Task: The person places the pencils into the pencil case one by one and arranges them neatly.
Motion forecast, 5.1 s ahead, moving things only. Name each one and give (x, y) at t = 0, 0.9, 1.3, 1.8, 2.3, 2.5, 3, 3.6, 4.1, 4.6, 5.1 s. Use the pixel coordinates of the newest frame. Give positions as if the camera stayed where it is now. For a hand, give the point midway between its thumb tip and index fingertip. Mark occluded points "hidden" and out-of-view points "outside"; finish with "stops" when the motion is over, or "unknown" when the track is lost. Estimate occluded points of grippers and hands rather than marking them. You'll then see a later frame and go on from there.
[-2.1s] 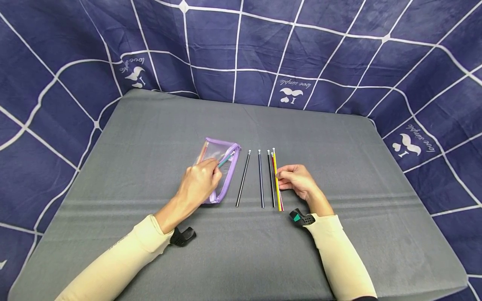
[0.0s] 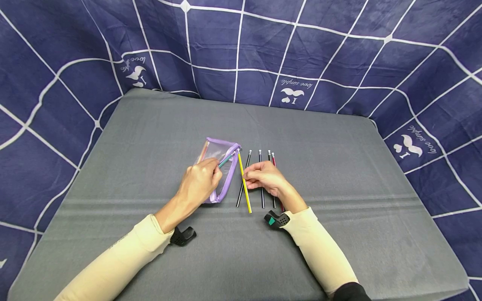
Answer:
yellow pencil: (244, 181) (231, 179) (225, 178) (224, 176) hidden hidden hidden hidden hidden hidden hidden
right hand: (241, 177) (228, 173) (223, 171) (222, 169) (219, 167) (218, 167) (219, 167) (223, 168) (228, 168) (235, 167) (242, 167)

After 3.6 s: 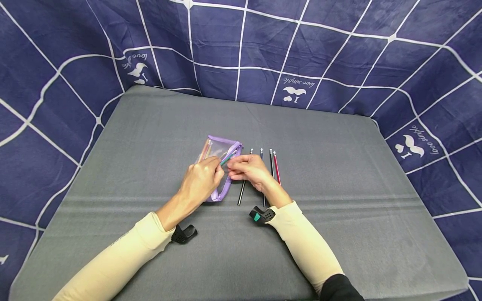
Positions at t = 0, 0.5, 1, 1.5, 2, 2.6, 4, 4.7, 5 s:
right hand: (225, 166) (229, 166) (237, 166) (244, 166) (251, 167) (259, 168) (281, 169) (280, 174) (278, 176)

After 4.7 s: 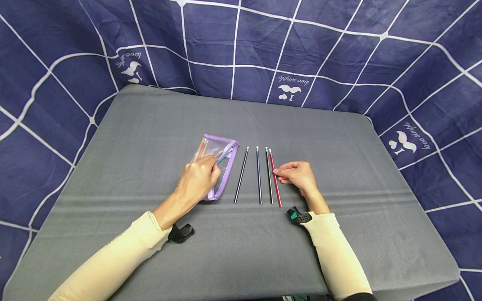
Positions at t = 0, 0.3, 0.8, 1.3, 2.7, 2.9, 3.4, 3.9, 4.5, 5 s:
red pencil: (275, 177) (275, 177) (276, 177) (277, 178) (281, 178) (283, 178) (280, 177) (273, 177) (266, 176) (258, 175)
right hand: (275, 171) (274, 174) (274, 176) (274, 177) (280, 175) (281, 175) (279, 175) (272, 176) (266, 173) (257, 172)

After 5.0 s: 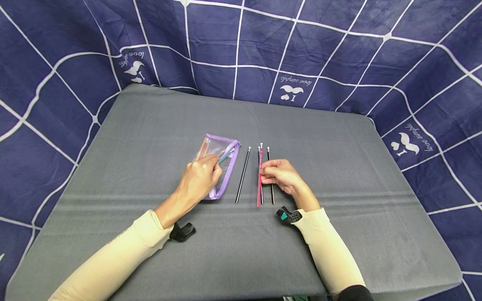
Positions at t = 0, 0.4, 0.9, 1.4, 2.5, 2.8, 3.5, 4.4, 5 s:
red pencil: (260, 175) (251, 175) (243, 178) (237, 179) (228, 173) (226, 172) hidden hidden hidden
right hand: (259, 172) (251, 172) (241, 175) (233, 175) (226, 166) (224, 164) (222, 163) (227, 161) (233, 162)

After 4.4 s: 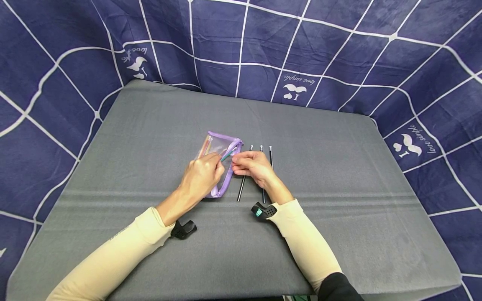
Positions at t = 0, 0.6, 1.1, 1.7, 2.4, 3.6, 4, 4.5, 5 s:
right hand: (230, 160) (236, 160) (243, 160) (249, 162) (257, 164) (268, 164) (274, 163) (274, 165) (271, 169)

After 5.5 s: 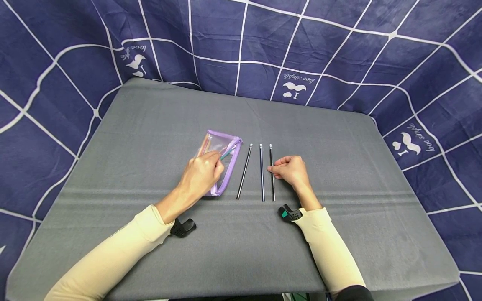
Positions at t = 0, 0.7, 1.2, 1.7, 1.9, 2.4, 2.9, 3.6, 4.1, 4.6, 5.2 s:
black pencil: (273, 172) (273, 172) (275, 172) (272, 172) (271, 172) (268, 171) (262, 171) (254, 172) (250, 172) (245, 173) (241, 172)
right hand: (269, 168) (272, 168) (274, 167) (271, 167) (270, 166) (265, 166) (259, 166) (251, 166) (246, 167) (240, 167) (236, 166)

